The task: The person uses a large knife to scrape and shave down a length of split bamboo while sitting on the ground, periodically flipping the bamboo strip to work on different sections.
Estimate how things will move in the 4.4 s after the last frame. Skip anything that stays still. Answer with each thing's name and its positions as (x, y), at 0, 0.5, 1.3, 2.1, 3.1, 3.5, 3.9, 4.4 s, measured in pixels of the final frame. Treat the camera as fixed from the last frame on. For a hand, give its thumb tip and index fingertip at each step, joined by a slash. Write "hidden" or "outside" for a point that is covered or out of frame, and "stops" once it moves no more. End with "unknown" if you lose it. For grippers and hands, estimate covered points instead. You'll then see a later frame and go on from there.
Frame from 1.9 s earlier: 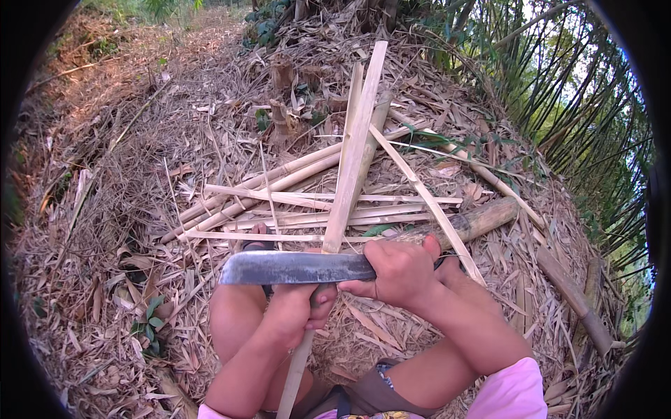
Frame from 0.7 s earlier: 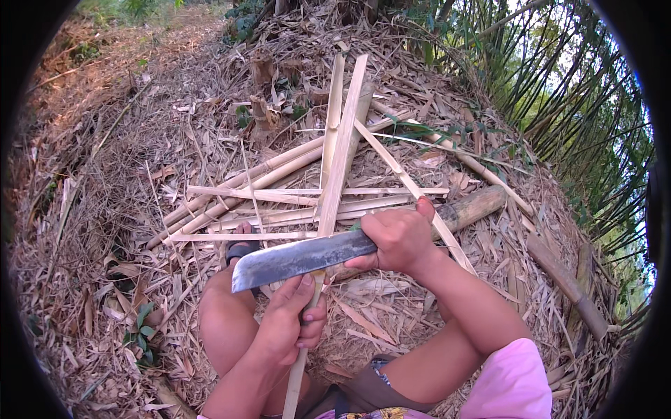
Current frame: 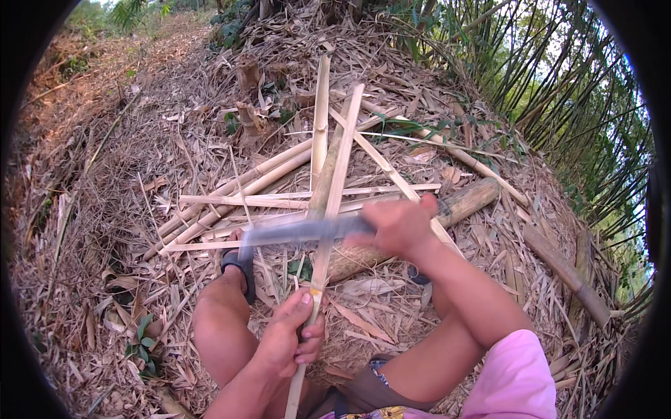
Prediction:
large knife with red-brown handle: (331, 228) (389, 162) (322, 270) (298, 294) (301, 277) (331, 215) (336, 217) (438, 157)
long split bamboo strip: (321, 267) (343, 269) (310, 250) (305, 263) (305, 257) (302, 272) (316, 277) (281, 270)
left hand: (308, 298)/(323, 303) (315, 316)/(329, 323) (285, 288)/(318, 305) (295, 288)/(303, 328) (286, 292)/(308, 314) (285, 294)/(310, 318) (294, 307)/(314, 334) (262, 308)/(294, 326)
right hand: (353, 227)/(384, 214) (399, 180)/(416, 189) (336, 285)/(368, 253) (308, 308)/(347, 271) (313, 288)/(350, 254) (342, 232)/(375, 221) (350, 229)/(382, 205) (440, 170)/(432, 213)

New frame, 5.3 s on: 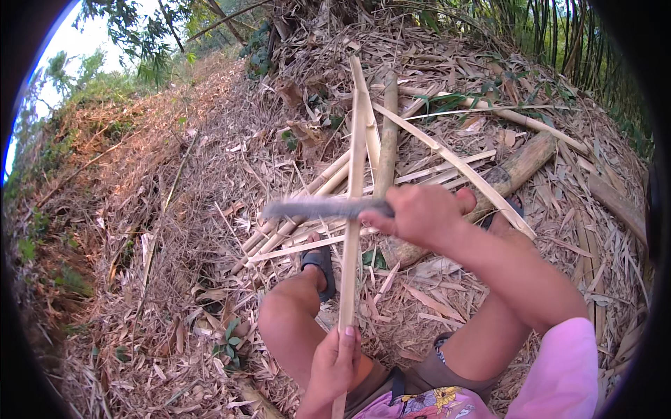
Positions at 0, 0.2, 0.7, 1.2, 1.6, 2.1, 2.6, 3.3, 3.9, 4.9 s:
large knife with red-brown handle: (354, 209) (345, 271) (339, 248) (363, 219) (343, 234) (370, 189) (374, 157) (401, 137) (345, 236) (368, 180)
long split bamboo strip: (349, 267) (352, 253) (342, 272) (349, 276) (345, 274) (355, 276) (358, 271) (340, 264) (345, 267) (128, 201)
left hand: (348, 327)/(358, 339) (350, 326)/(361, 341) (342, 330)/(352, 343) (345, 341)/(353, 356) (341, 346)/(351, 363) (338, 359)/(347, 375) (342, 368)/(351, 384) (336, 320)/(349, 326) (336, 276)/(359, 272) (69, 168)/(68, 155)
right hand: (362, 234)/(401, 218) (358, 282)/(394, 247) (351, 263)/(392, 240) (365, 236)/(400, 216) (361, 251)/(396, 228) (378, 198)/(407, 185) (378, 188)/(409, 179) (414, 148)/(433, 183) (356, 251)/(395, 256) (361, 223)/(383, 232)

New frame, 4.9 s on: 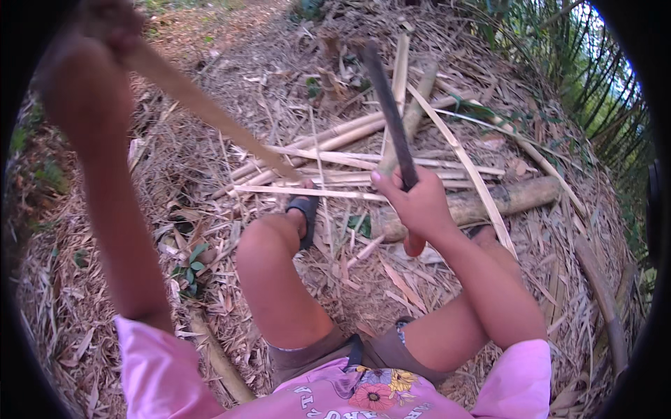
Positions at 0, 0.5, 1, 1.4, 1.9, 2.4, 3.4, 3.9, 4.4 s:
large knife with red-brown handle: (398, 141) (367, 169) (343, 175) (344, 162) (351, 154) (381, 140) (449, 110) (371, 189) (349, 232)
long split bamboo strip: (157, 68) (284, 170) (268, 189) (270, 199) (255, 215) (225, 225) (307, 243) (368, 167) (358, 201)
left hand: (113, 11)/outside (177, 153)/(185, 137) (169, 194)/(178, 181) (175, 219)/(187, 207) (183, 238)/(190, 221) (188, 235)/(204, 216) (290, 276)/(282, 279) (349, 186)/(369, 198) (341, 200)/(353, 214)
right hand: (378, 178)/(394, 195) (375, 199)/(379, 193) (357, 201)/(366, 191) (360, 195)/(371, 183) (369, 185)/(378, 171) (380, 179)/(387, 165) (418, 153)/(433, 123) (379, 198)/(407, 204) (350, 246)/(389, 222)

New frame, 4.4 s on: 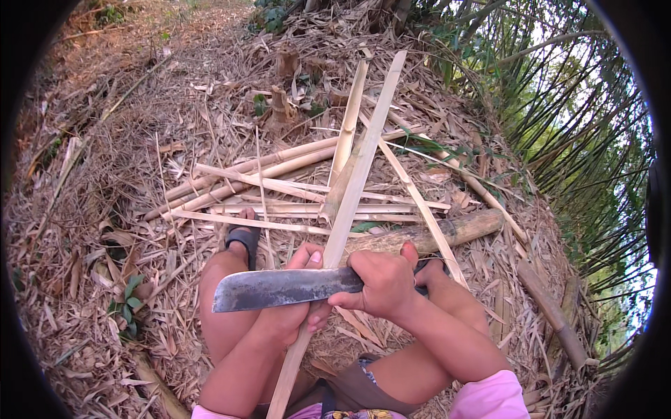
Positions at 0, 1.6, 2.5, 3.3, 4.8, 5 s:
large knife with red-brown handle: (320, 284) (321, 279) (326, 272) (361, 200) (366, 184) (336, 236)
long split bamboo strip: (333, 253) (333, 253) (333, 249) (332, 249) (303, 266) (309, 271)
left hand: (316, 253)/(326, 266) (320, 249)/(332, 261) (318, 254)/(331, 268) (314, 264)/(328, 275) (259, 365)/(274, 374) (267, 356)/(283, 365)
right hand: (324, 301)/(361, 272) (328, 295)/(366, 268) (332, 288)/(372, 264) (372, 215)/(400, 214) (380, 197)/(396, 206) (351, 241)/(375, 231)

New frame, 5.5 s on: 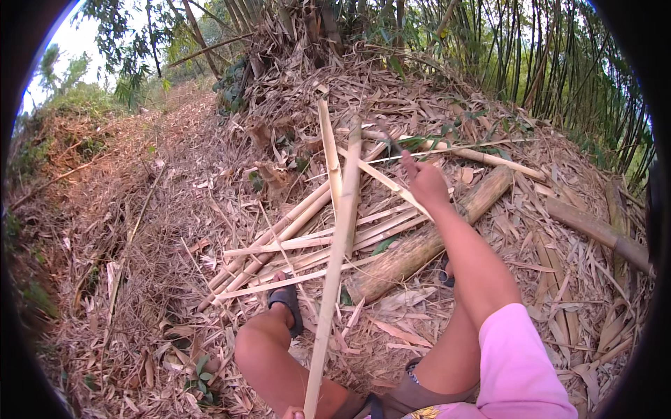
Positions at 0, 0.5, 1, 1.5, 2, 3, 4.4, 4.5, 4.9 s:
large knife with red-brown handle: (399, 152) (316, 233) (306, 325) (308, 326) (306, 332) (319, 283) (370, 208) (394, 185) (351, 216)
long split bamboo strip: (329, 299) (304, 310) (312, 305) (312, 306) (313, 309) (314, 306) (346, 329) (347, 330) (314, 317)
left hand: (298, 410)/(311, 417) (301, 356)/(311, 348) (300, 320)/(315, 305) (300, 322)/(313, 306) (302, 328)/(317, 320) (304, 364)/(319, 350) outside/(329, 412) outside/(327, 412) (308, 346)/(312, 333)
right hand: (403, 154)/(414, 181) (326, 240)/(359, 253) (312, 338)/(339, 310) (318, 335)/(347, 307) (313, 345)/(342, 314) (331, 295)/(359, 272) (378, 209)/(399, 217) (396, 189)/(417, 210) (357, 216)/(369, 250)

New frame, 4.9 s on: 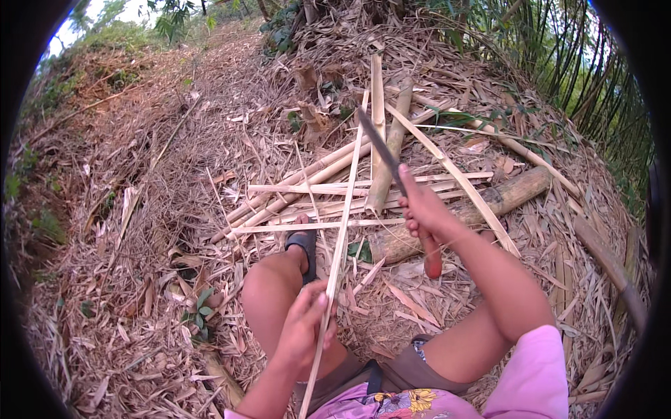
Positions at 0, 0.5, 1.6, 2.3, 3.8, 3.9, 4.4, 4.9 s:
large knife with red-brown handle: (394, 168) (335, 260) (363, 203) (380, 173) (345, 243) (346, 266) (343, 300) (342, 297)
long split bamboo strip: (335, 267) (345, 245) (337, 259) (345, 259) (336, 245) (343, 245) (355, 263) (342, 265)
left hand: (324, 298)/(329, 284) (331, 264)/(341, 253) (321, 294)/(339, 286) (317, 328)/(336, 324) (319, 281)/(333, 267) (325, 277)/(341, 276) (339, 289)/(347, 281) (328, 298)/(344, 298)
right hand: (401, 169)/(406, 208) (346, 276)/(382, 262) (368, 215)/(401, 202) (387, 189)/(414, 187) (351, 259)/(391, 251) (353, 284)/(395, 265) (352, 317)/(387, 286) (351, 310)/(389, 283)

